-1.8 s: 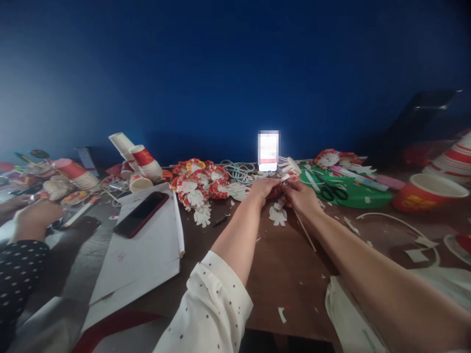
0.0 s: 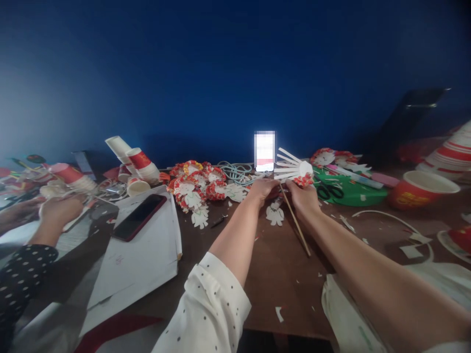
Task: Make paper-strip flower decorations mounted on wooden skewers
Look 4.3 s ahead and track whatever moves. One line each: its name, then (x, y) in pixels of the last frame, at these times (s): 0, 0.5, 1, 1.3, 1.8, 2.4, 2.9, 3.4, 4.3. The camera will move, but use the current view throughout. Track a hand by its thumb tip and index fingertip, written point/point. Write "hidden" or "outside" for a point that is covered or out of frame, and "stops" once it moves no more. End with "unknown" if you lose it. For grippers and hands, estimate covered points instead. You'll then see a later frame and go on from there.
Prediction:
red and white paper cup cut into strips: (302, 172) (303, 171) (298, 172) (291, 172) (294, 173) (286, 176) (293, 172) stops
right hand: (285, 180)/(284, 179) (286, 180)/(285, 179) (277, 188)/(276, 186) (278, 189)/(275, 192) (284, 184)/(282, 192) (284, 183)/(281, 187) stops

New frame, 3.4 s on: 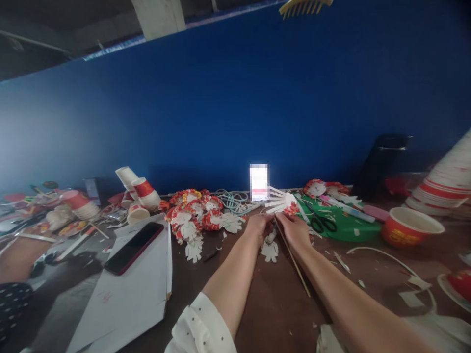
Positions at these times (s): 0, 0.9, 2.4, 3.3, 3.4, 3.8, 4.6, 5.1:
red and white paper cup cut into strips: (287, 203) (287, 205) (283, 207) (270, 207) (267, 211) (268, 210) (280, 211) (282, 209)

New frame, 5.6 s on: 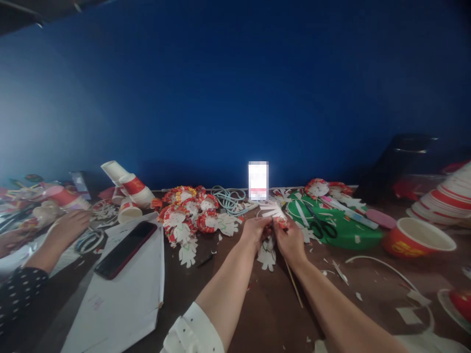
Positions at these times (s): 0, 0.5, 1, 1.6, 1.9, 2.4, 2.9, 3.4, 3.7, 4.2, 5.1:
red and white paper cup cut into strips: (277, 213) (276, 210) (272, 212) (272, 213) (268, 215) (269, 214) (267, 213) (265, 212) (269, 210) (269, 210) (269, 214)
left hand: (276, 215)/(268, 221) (276, 215)/(270, 219) (272, 213)/(269, 218) (275, 216)/(269, 220) (274, 222)/(271, 220) (269, 218)/(267, 218) (268, 212)/(265, 216) (268, 212)/(265, 214) (266, 211)/(264, 213) (269, 211)/(266, 215) (269, 216)/(271, 219)
right hand: (275, 219)/(274, 221) (273, 219)/(271, 222) (270, 220)/(271, 225) (272, 223)/(270, 223) (272, 224)/(268, 220) (271, 226)/(270, 216) (264, 221)/(267, 224) (266, 221)/(265, 220) (269, 220)/(267, 222) stops

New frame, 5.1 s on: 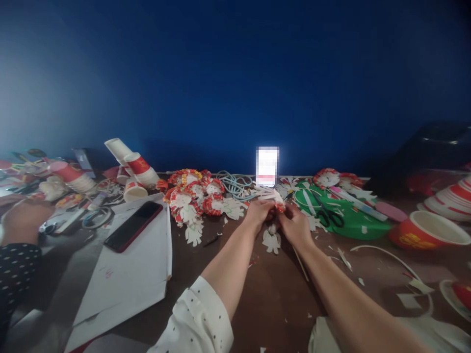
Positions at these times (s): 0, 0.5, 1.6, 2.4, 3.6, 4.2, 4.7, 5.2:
red and white paper cup cut into strips: (277, 200) (279, 196) (278, 196) (280, 193) (281, 195) (288, 191) (281, 195) (286, 195)
wooden skewer: (295, 251) (297, 250) (295, 249) (297, 246) (298, 243) (300, 238) (298, 239) (295, 243)
left hand: (276, 203)/(278, 205) (277, 198)/(273, 201) (276, 195)/(272, 202) (267, 186)/(272, 199) (279, 194)/(275, 202) (267, 198)/(266, 200) (263, 198)/(264, 198) (271, 201)/(273, 203)
right hand: (278, 208)/(276, 205) (275, 208)/(276, 208) (273, 209)/(274, 211) (276, 208)/(279, 205) (277, 206)/(280, 203) (284, 203)/(291, 201) (278, 210)/(277, 205) (277, 208)/(276, 198)

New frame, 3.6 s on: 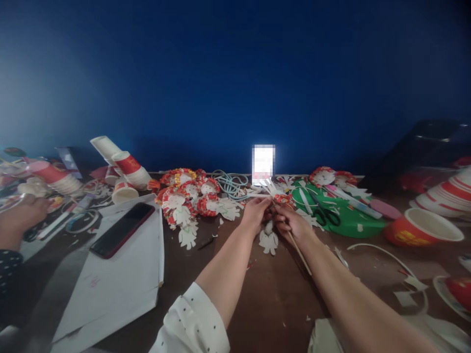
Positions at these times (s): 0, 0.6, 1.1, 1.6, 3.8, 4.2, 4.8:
red and white paper cup cut into strips: (278, 194) (284, 190) (278, 194) (283, 194) (286, 197) stops
wooden skewer: (295, 243) (298, 238) (296, 239) (293, 243) (291, 252) (287, 249) (287, 247)
left hand: (276, 194)/(272, 202) (264, 198)/(263, 200) (259, 197)/(261, 197) (268, 200)/(270, 202) (275, 197)/(272, 205) stops
right hand: (273, 206)/(276, 203) (281, 202)/(288, 200) (274, 209)/(274, 205) (274, 208)/(273, 197) (269, 210)/(268, 201) stops

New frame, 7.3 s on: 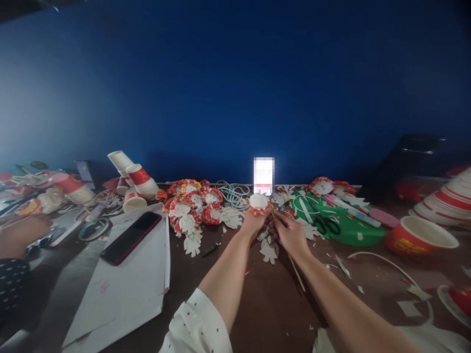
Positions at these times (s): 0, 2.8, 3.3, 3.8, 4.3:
red and white paper cup cut into strips: (258, 203) (295, 210) (295, 208) stops
right hand: (274, 218)/(269, 211) (280, 216)/(275, 223) (280, 214)/(274, 220) stops

